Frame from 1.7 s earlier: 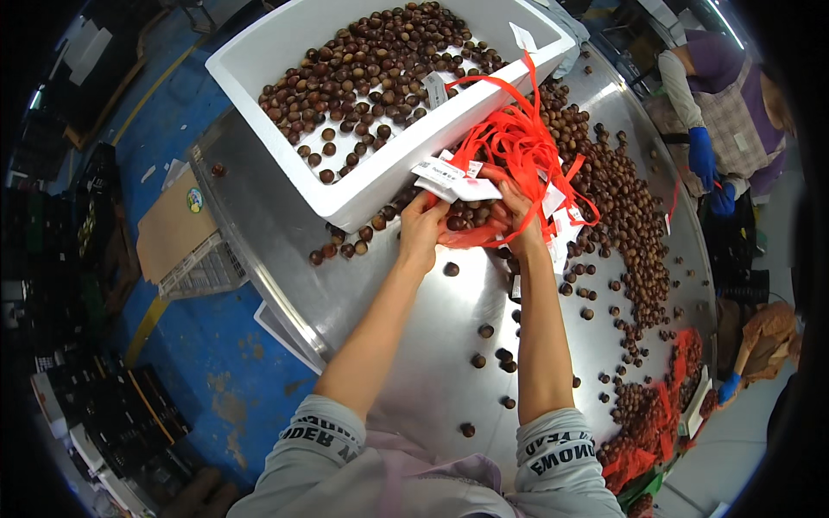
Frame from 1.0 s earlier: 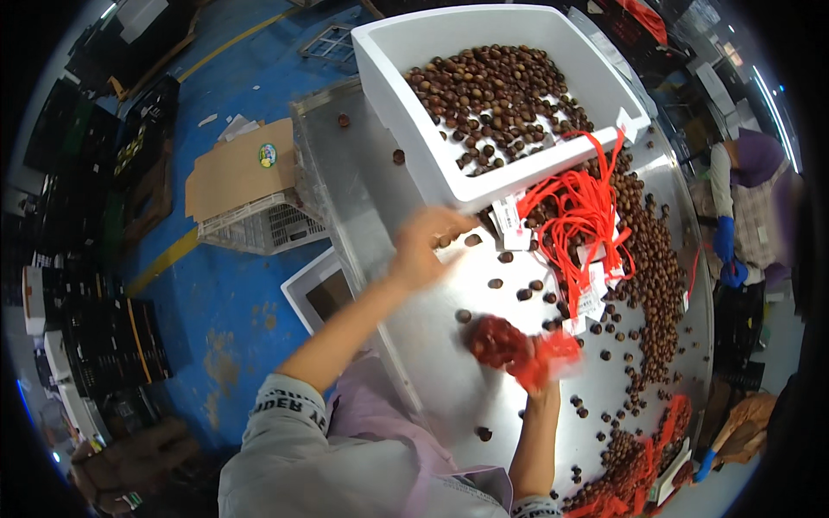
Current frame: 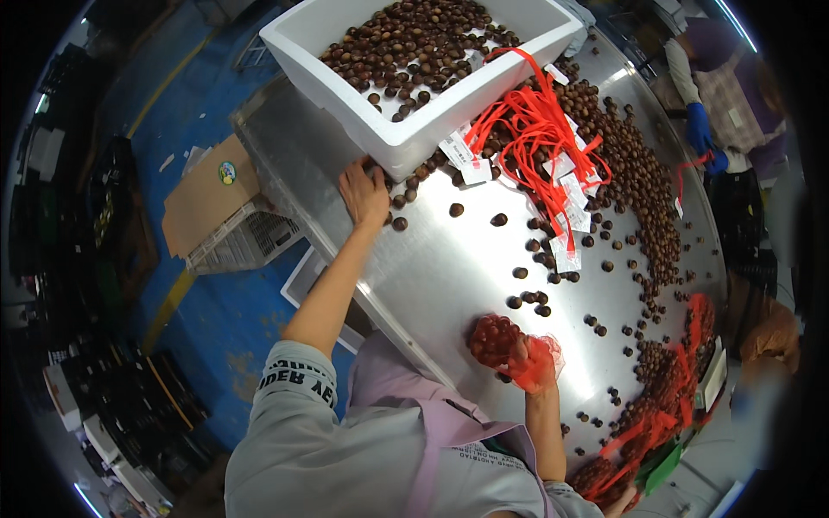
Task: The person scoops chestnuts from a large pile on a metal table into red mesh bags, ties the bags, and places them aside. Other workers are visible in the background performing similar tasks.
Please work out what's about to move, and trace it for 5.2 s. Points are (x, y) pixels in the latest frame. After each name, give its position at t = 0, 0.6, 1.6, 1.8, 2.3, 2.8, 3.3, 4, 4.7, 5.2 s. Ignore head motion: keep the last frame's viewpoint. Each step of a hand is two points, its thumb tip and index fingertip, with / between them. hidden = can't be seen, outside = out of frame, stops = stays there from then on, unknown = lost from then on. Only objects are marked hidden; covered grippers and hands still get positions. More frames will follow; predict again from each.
red mesh bag of chestnuts: (508, 347) (516, 358) (541, 369) (576, 392) (607, 360) (633, 286) (599, 199) (568, 139) (640, 337) (597, 430)
left hand: (381, 171)/(369, 161) (518, 250)/(504, 221) (540, 354)/(533, 361) (572, 370)/(570, 386) (624, 324)/(634, 333) (618, 269)/(626, 263) (571, 180)/(577, 179) (542, 128)/(545, 127) (708, 287)/(708, 281) (604, 410)/(607, 396)
right hand: (529, 338)/(527, 355) (538, 343)/(530, 354) (580, 363)/(578, 369) (618, 390)/(621, 391) (638, 347)/(636, 338) (647, 246)/(648, 248) (596, 150)/(590, 152) (597, 108)/(582, 104) (674, 295)/(663, 299) (650, 412)/(633, 422)

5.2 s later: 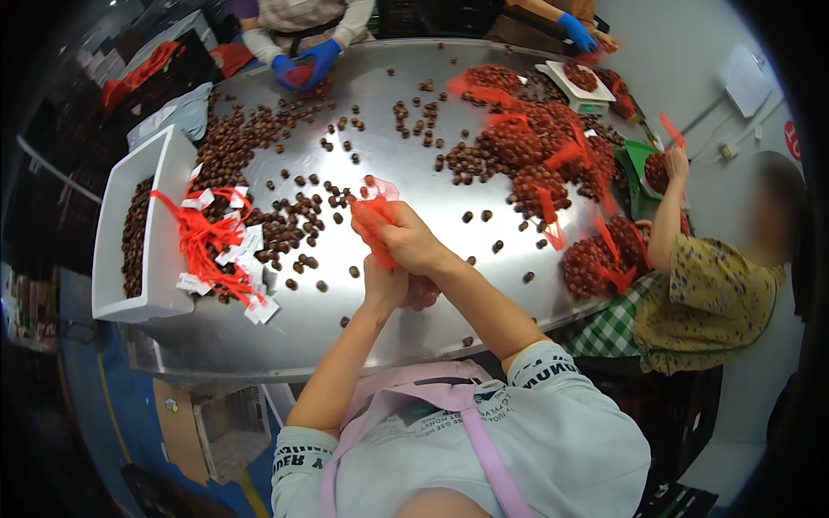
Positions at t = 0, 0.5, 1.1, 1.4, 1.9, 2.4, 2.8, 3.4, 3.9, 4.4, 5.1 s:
red mesh bag of chestnuts: (404, 269) (602, 198) hidden hidden hidden hidden hidden hidden hidden hidden hidden
bundle of empty red mesh bags with white tags: (214, 246) (214, 246) (214, 246) (225, 246) (276, 211) (399, 190) (455, 193) (390, 209) (368, 118) stops
single empty red mesh bag with white tag: hidden hidden hidden hidden (197, 204) (268, 204) (252, 220) (252, 222) (293, 264) (286, 276) (297, 273)
left hand: (411, 248)/(406, 239) (389, 288)/(386, 278) (232, 273)/(222, 256) (211, 238)/(207, 223) (256, 204)/(243, 183) (230, 212)/(222, 196) (238, 217)/(236, 216) (230, 233)/(231, 232) (264, 290)/(271, 286) (269, 296)/(275, 299) (304, 303)/(310, 298)
right hand: (363, 209)/(370, 233) (625, 174)/(616, 169) (476, 233)/(473, 221) (417, 279)/(416, 269) (280, 248)/(289, 209) (398, 100)/(383, 120) (418, 160)/(422, 161) (360, 206)/(360, 194) (313, 256)/(319, 263) (299, 297)/(298, 281) (302, 288)/(299, 287)

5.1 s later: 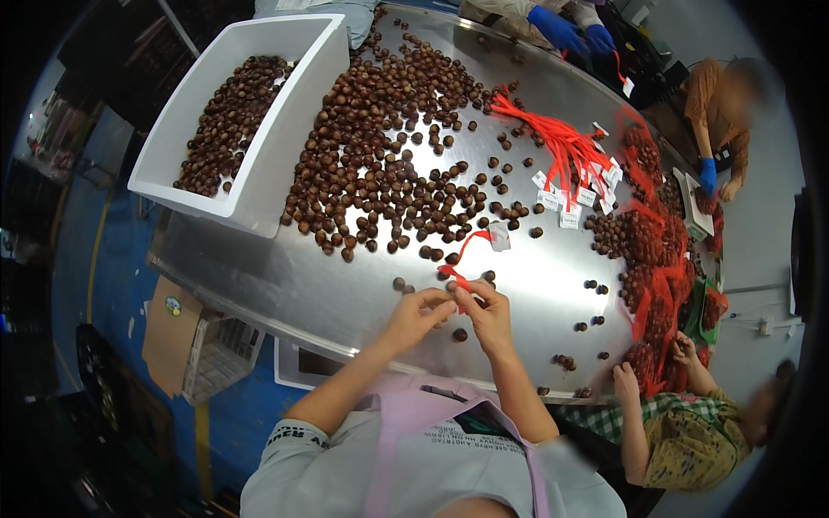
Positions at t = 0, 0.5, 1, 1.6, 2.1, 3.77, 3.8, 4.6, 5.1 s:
single empty red mesh bag with white tag: (456, 272) (450, 281) (445, 280) (444, 285) (442, 305) (443, 307) (443, 306) (446, 308) (478, 303)
left hand: (453, 308)/(455, 302) (451, 307)/(455, 302) (434, 284)/(439, 289) (432, 284)/(433, 306) (422, 278)/(413, 300) (410, 289)/(403, 303) (413, 295)/(404, 306) (428, 306)/(430, 312) (429, 288)/(449, 283)
right hand: (459, 292)/(451, 287) (455, 295)/(442, 291) (453, 294)/(453, 306) (461, 285)/(457, 287) (465, 290)/(460, 293) (482, 284)/(478, 290) (486, 280)/(481, 288) (493, 279)/(491, 282) (528, 265)/(518, 270)

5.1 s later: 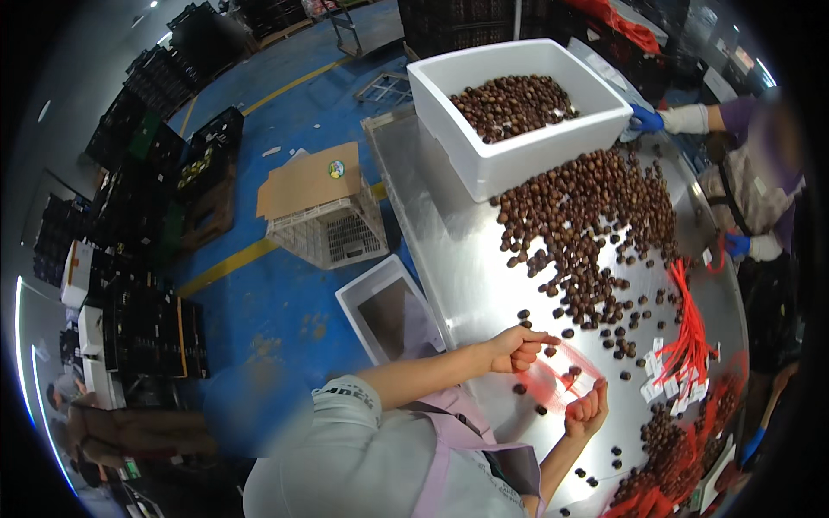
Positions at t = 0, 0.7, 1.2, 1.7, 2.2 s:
single empty red mesh bag with white tag: (557, 376) (555, 414) (568, 477) (520, 440) (553, 348)
left hand: (543, 331)/(557, 342) (546, 396)/(560, 389) (539, 501)/(554, 501) (502, 406)/(517, 415) (519, 312)/(536, 320)
right hand: (606, 385)/(601, 379) (611, 418)/(609, 409) (625, 443)/(620, 453) (563, 449)/(556, 434) (599, 354)/(592, 345)

